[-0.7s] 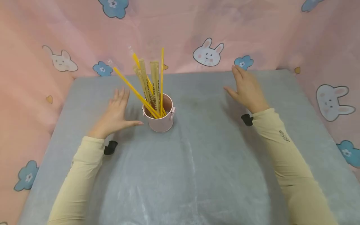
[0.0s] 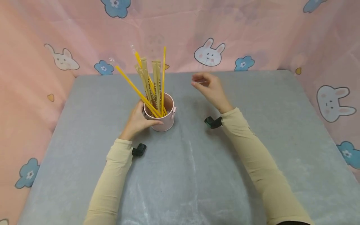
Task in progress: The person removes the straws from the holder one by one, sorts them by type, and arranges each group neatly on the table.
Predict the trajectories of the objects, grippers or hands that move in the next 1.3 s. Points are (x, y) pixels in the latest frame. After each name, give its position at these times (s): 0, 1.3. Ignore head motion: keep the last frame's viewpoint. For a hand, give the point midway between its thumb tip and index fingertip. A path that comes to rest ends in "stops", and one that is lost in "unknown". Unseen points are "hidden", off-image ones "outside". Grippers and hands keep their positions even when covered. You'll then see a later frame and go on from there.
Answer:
right hand: (197, 80) (173, 81)

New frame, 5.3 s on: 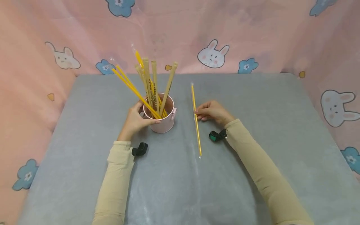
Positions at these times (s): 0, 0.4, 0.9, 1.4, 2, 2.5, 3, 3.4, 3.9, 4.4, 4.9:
yellow straw in clear wrapper: (136, 94) (136, 94) (136, 94) (136, 94) (136, 94) (136, 94) (136, 94) (136, 94) (136, 94) (133, 97) (134, 103)
right hand: (200, 114) (200, 117) (199, 116) (201, 115) (199, 110) (190, 104) (174, 100) (161, 100) (152, 101) (150, 107) (151, 111)

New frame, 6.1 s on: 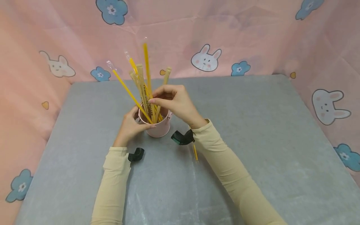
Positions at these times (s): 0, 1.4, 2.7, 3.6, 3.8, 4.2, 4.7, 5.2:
yellow straw in clear wrapper: (149, 83) (195, 69) (196, 119) (195, 128) (194, 126) stops
right hand: (156, 99) (193, 81) (200, 117) (198, 124) (198, 123) stops

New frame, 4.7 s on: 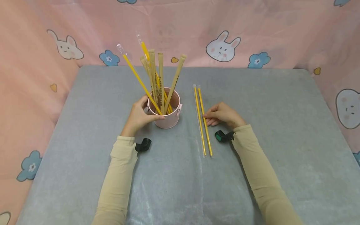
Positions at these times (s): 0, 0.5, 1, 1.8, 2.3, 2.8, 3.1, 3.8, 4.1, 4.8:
right hand: (209, 117) (208, 116) (208, 117) (209, 118) (209, 111) (195, 101) (182, 99) (160, 93) (159, 96) (157, 105)

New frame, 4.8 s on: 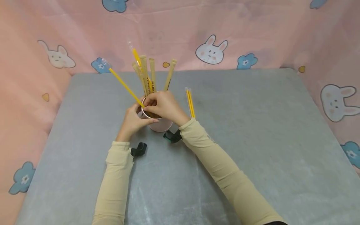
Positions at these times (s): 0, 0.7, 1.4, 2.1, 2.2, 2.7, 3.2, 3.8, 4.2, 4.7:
yellow straw in clear wrapper: (133, 95) (148, 87) (162, 78) (205, 61) (209, 59) (216, 68) (216, 74) (205, 91) (204, 102) (207, 109)
right hand: (150, 108) (158, 104) (167, 97) (195, 79) (199, 79) (208, 90) (210, 97) (209, 105) (210, 110) (211, 112)

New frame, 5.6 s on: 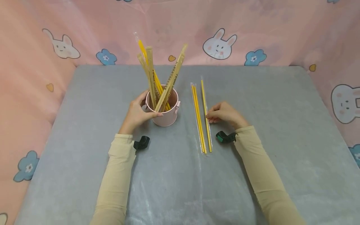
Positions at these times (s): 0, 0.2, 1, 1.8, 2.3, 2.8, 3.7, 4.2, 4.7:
right hand: (211, 117) (210, 118) (207, 121) (208, 112) (197, 86) (180, 71) (184, 47) (162, 38) (148, 35)

